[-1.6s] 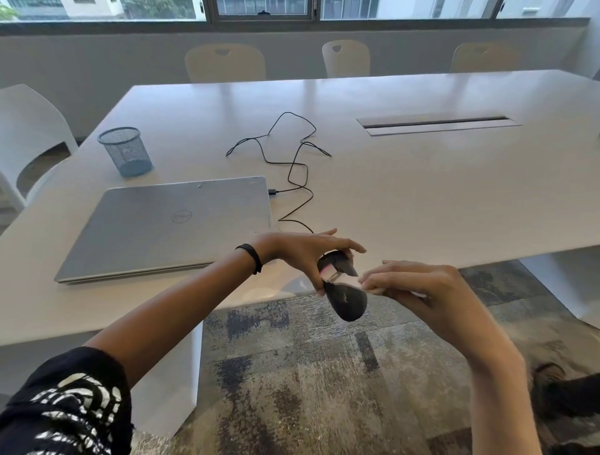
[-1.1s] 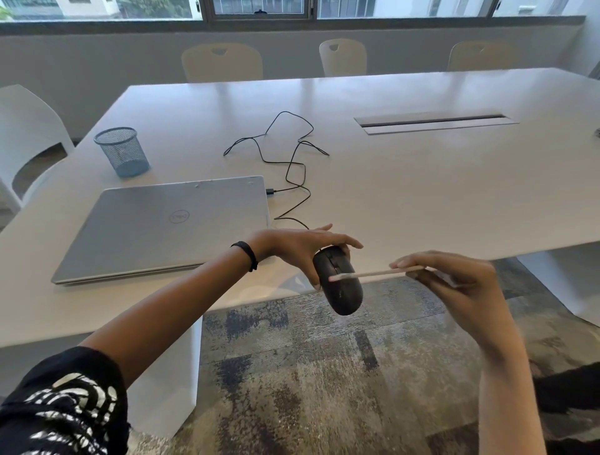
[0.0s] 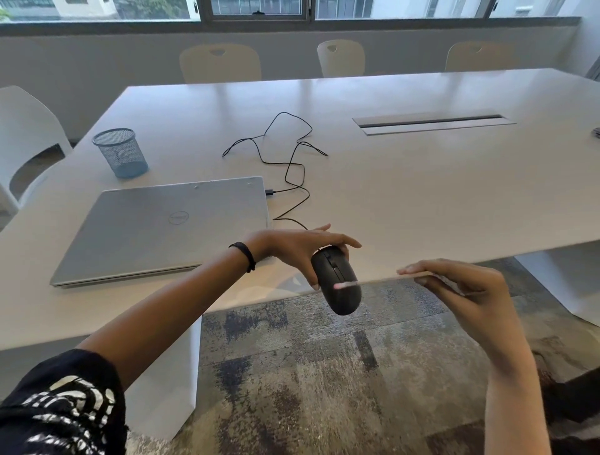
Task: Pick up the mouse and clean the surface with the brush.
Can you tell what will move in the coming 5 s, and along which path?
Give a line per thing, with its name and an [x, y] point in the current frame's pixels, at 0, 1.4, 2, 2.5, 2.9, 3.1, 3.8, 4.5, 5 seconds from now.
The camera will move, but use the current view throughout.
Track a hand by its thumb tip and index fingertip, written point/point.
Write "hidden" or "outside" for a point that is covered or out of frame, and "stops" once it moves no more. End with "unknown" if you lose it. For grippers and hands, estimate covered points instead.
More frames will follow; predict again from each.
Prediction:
wooden brush with pink bristles: [382, 280] [369, 279] [384, 275] [391, 270] [392, 280] [405, 268] [403, 273] [403, 274] [394, 284]
left hand: [325, 286]/[358, 245] [323, 284]/[352, 262] [323, 282]/[354, 260] [327, 281]/[359, 256] [324, 283]/[356, 260] [324, 285]/[356, 263] [330, 287]/[358, 263] [328, 282]/[358, 259] [327, 280]/[357, 256]
right hand: [413, 279]/[406, 265] [400, 273]/[396, 255] [414, 265]/[411, 247] [424, 261]/[423, 243] [425, 267]/[420, 252] [438, 261]/[438, 245] [439, 264]/[439, 248] [444, 262]/[441, 245] [426, 270]/[421, 256]

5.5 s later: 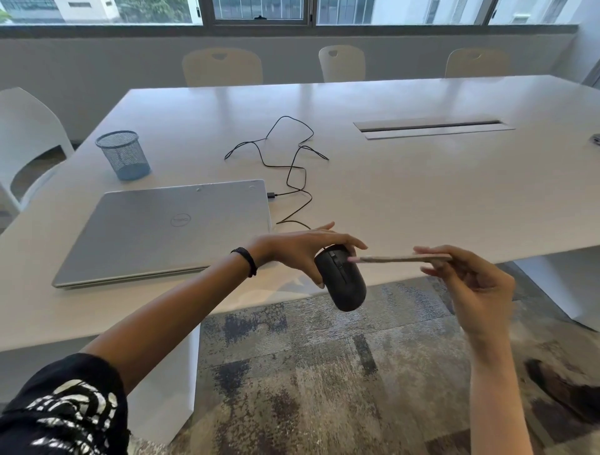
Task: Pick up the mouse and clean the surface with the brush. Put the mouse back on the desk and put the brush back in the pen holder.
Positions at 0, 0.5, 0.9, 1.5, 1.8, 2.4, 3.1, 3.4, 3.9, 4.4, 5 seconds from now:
black wired computer mouse: [340, 278] [337, 277] [338, 282] [338, 280] [338, 282] [335, 282] [328, 234] [327, 231] [328, 227] [330, 220] [330, 220]
wooden brush with pink bristles: [399, 258] [390, 278] [395, 294] [396, 283] [391, 289] [407, 246] [394, 195] [389, 194] [369, 203] [366, 207] [325, 215]
left hand: [329, 284]/[362, 246] [327, 285]/[361, 247] [327, 287]/[359, 260] [328, 284]/[356, 260] [324, 281]/[355, 259] [324, 285]/[351, 259] [314, 228]/[341, 212] [309, 221]/[336, 209] [306, 216]/[334, 206] [306, 205]/[325, 193] [255, 227]/[268, 211]
right hand: [437, 259]/[433, 244] [417, 283]/[415, 268] [426, 285]/[417, 271] [427, 273]/[422, 259] [419, 273]/[413, 259] [440, 228]/[440, 220] [426, 188]/[421, 182] [421, 187]/[415, 182] [399, 195]/[395, 191] [393, 201]/[390, 199] [355, 213]/[357, 210]

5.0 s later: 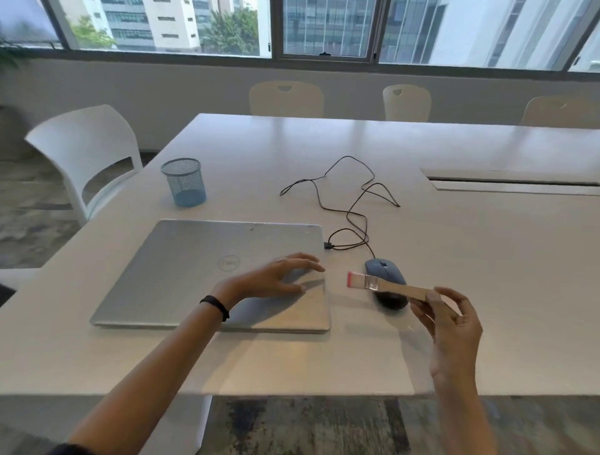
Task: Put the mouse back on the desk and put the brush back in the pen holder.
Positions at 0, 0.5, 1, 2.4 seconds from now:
wooden brush with pink bristles: [392, 288] [283, 210] [206, 148] [189, 172]
left hand: [306, 287]/[322, 269] [230, 255]/[242, 239] [168, 171]/[167, 155] [176, 174]/[168, 163]
right hand: [432, 293]/[436, 290] [318, 210]/[317, 204] [234, 147]/[232, 142] [196, 156]/[198, 157]

